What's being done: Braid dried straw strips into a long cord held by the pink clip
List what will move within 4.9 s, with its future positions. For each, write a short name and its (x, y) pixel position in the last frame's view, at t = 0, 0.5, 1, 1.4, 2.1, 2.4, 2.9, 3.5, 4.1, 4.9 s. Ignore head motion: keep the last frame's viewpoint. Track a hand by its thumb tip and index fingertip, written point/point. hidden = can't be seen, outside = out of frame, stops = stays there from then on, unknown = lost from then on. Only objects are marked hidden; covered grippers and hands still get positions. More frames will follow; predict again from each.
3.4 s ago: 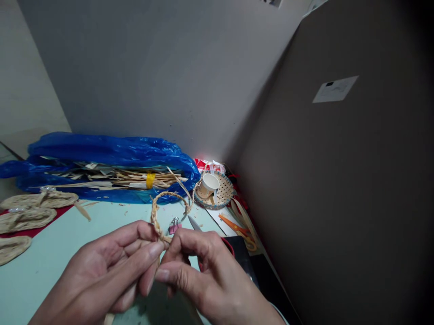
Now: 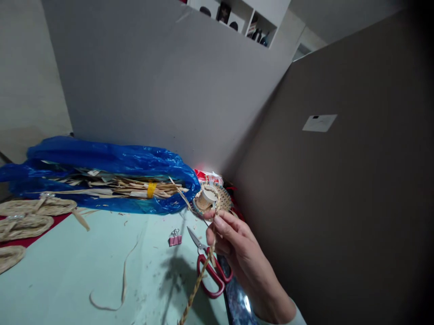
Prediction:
braided straw cord: (211, 248) (179, 225) (171, 205) (154, 209) (162, 209) (168, 212) (159, 216) (152, 219) (149, 226) (136, 245)
pink binder clip: (175, 239) (175, 239) (175, 239) (175, 239) (172, 245) (177, 249) (177, 248) (176, 250) stops
right hand: (213, 214)/(204, 220) (174, 251)/(167, 267) (178, 177)/(175, 183) (178, 222)/(178, 221) (179, 234)/(181, 238) (178, 254)/(181, 246) (181, 246)/(180, 243) (178, 255)/(179, 244) (179, 257)/(179, 248) (183, 257)/(183, 254)

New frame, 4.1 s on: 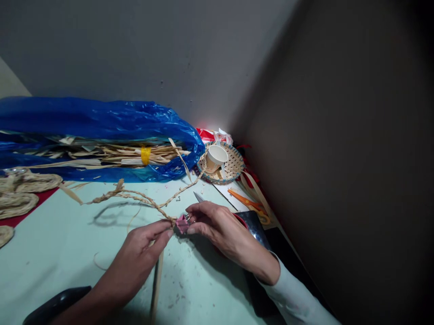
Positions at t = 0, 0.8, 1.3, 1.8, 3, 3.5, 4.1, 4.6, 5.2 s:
braided straw cord: (144, 197) (133, 218) (126, 237) (131, 232) (137, 195) (135, 196) (138, 199) stops
pink binder clip: (182, 222) (181, 222) (183, 221) (178, 219) (177, 207) stops
left hand: (178, 228)/(189, 226) (175, 227)/(184, 228) (170, 225)/(179, 222) (174, 226)/(183, 226) (179, 229)/(168, 245) (180, 236)/(174, 238) (180, 243)/(172, 249) (171, 234)/(163, 248) (160, 273)/(180, 272)
right hand: (185, 227)/(184, 217) (189, 227)/(189, 223) (196, 228)/(187, 225) (189, 224)/(180, 214) (185, 233)/(179, 219) (177, 237)/(167, 233) (175, 232)/(172, 248) (174, 237)/(172, 247) (171, 242)/(169, 247)

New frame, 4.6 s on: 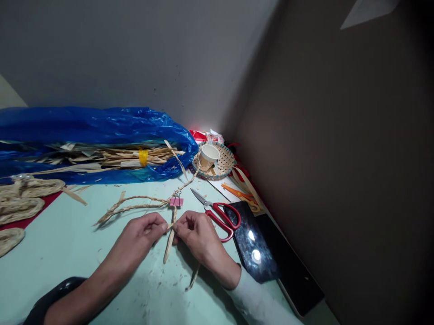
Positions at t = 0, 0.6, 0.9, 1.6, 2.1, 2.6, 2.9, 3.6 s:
left hand: (172, 223)/(166, 236) (165, 255)/(182, 255) (175, 219)/(174, 227) (178, 230)/(170, 238) (179, 229)/(171, 236) (175, 233)/(174, 243) (170, 225)/(164, 242) (170, 253)/(180, 254)
right hand: (174, 227)/(174, 235) (172, 229)/(171, 235) (171, 227)/(173, 233) (183, 231)/(180, 241) (170, 253)/(164, 254) (172, 227)/(172, 237) (172, 228)/(173, 236) (169, 232)/(169, 238)

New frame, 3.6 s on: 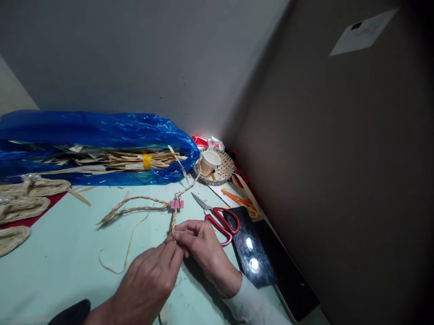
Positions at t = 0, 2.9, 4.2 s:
tapered pale straw strip: hidden (286, 129) (200, 182)
left hand: (171, 254)/(180, 256) (177, 228)/(172, 233) unknown
right hand: (171, 234)/(170, 241) (292, 154)/(280, 159) (183, 162)/(183, 174)

